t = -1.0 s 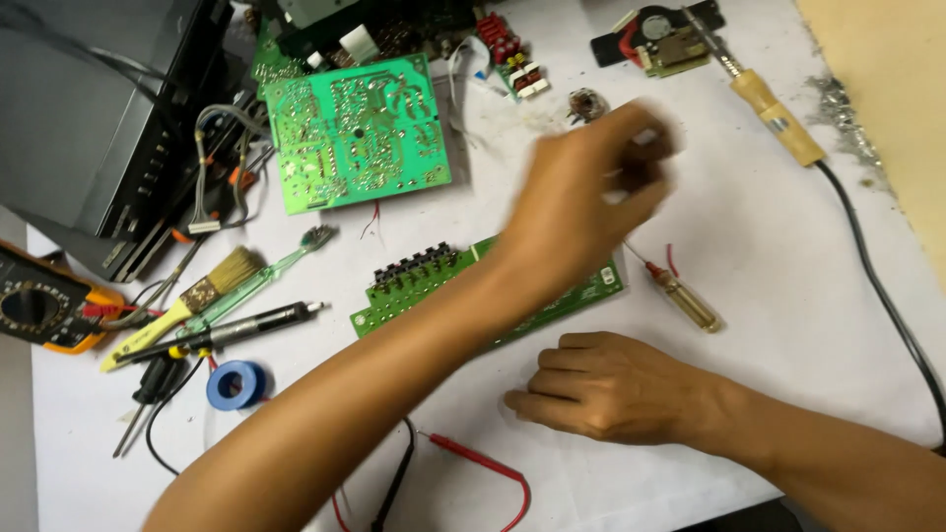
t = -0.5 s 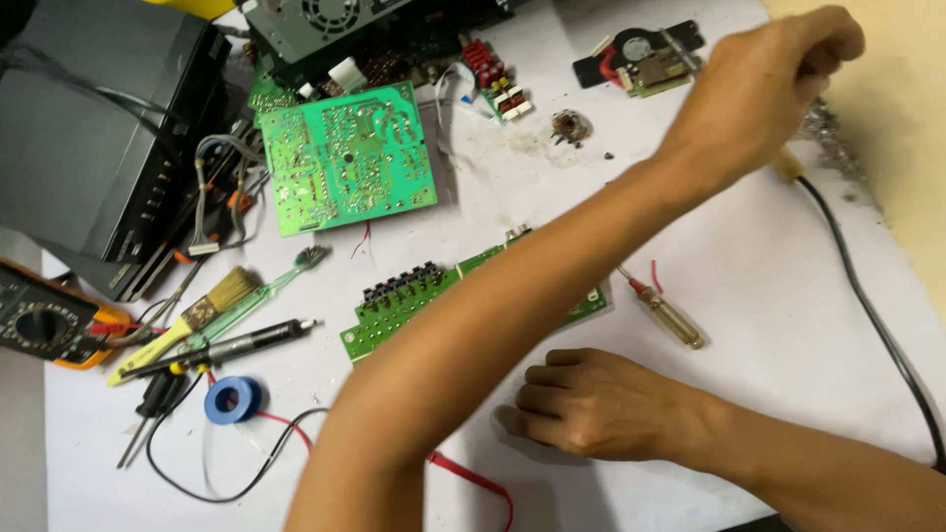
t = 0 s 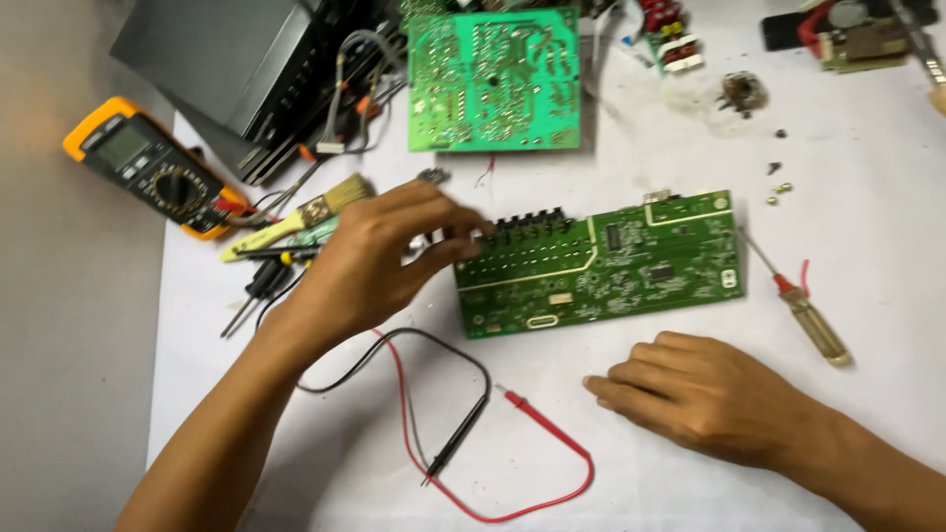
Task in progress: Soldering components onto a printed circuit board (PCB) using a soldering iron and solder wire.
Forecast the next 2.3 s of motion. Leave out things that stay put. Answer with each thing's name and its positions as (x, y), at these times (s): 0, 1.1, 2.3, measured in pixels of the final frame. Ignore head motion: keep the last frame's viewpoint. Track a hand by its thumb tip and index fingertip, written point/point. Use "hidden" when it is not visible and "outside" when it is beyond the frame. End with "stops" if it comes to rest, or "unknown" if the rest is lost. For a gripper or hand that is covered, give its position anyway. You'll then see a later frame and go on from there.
left hand: (479, 247)/(489, 229) (586, 234)/(582, 227) (466, 434)/(443, 440)
right hand: (607, 401)/(594, 384) (602, 398)/(586, 380) (570, 470)/(542, 434)

